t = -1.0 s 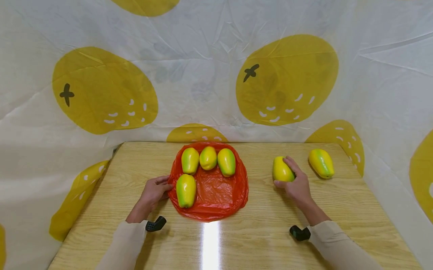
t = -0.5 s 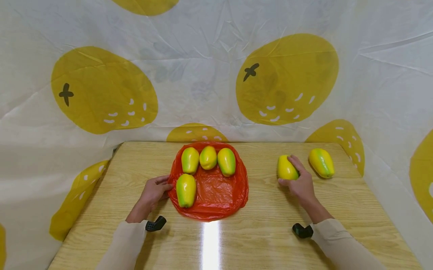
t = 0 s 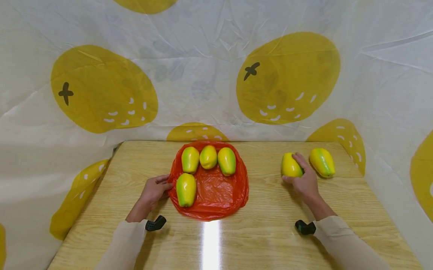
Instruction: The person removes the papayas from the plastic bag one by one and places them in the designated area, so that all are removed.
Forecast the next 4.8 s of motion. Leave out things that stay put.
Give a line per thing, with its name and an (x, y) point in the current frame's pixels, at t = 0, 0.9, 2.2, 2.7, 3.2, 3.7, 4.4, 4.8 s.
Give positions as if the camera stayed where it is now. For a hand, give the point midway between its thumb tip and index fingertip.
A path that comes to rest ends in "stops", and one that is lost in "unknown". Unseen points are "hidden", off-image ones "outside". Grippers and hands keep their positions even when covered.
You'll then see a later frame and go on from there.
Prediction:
yellow-green papaya: (292, 167) (296, 164) (298, 162) (299, 161) (299, 161) (300, 162) stops
right hand: (294, 165) (298, 163) (300, 160) (302, 160) (302, 161) (302, 161) (301, 162) (295, 160)

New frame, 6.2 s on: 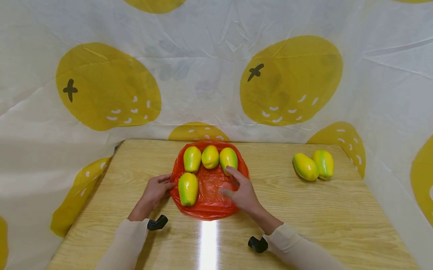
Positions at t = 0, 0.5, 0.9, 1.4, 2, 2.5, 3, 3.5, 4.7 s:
yellow-green papaya: (188, 189) (188, 189) (188, 189) (188, 189) (194, 188) (202, 189) (214, 187) (225, 187) (241, 180)
right hand: (226, 180) (204, 184) (194, 183) (191, 183) (199, 183) (208, 183) (220, 182) (230, 182) (250, 176)

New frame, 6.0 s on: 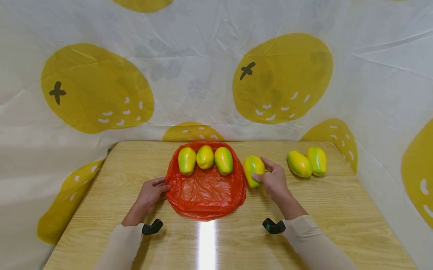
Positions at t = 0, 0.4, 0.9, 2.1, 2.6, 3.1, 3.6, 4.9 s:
yellow-green papaya: (254, 171) (259, 170) (264, 167) (270, 163) (271, 161) (273, 159) stops
right hand: (262, 166) (266, 164) (271, 162) (278, 158) (279, 156) stops

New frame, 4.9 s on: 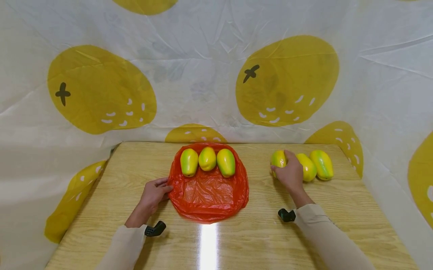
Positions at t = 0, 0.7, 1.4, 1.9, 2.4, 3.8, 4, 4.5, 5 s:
yellow-green papaya: (226, 163) (226, 163) (226, 163) (226, 162) (226, 161) (233, 161) (236, 163) (245, 164) (252, 168)
right hand: (285, 158) (268, 155) (247, 158) (234, 157) (229, 159) (239, 161) (243, 162) (252, 164) (260, 168)

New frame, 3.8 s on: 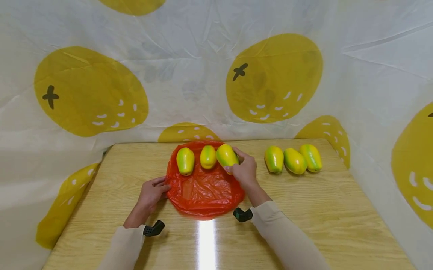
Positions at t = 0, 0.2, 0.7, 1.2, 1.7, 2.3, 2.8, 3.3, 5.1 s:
yellow-green papaya: (227, 158) (231, 159) (239, 161) (246, 163) (255, 166) (268, 169) (281, 173) (292, 175) (319, 184)
right hand: (234, 157) (238, 158) (247, 160) (254, 163) (263, 166) (276, 170) (290, 174) (302, 178) (329, 184)

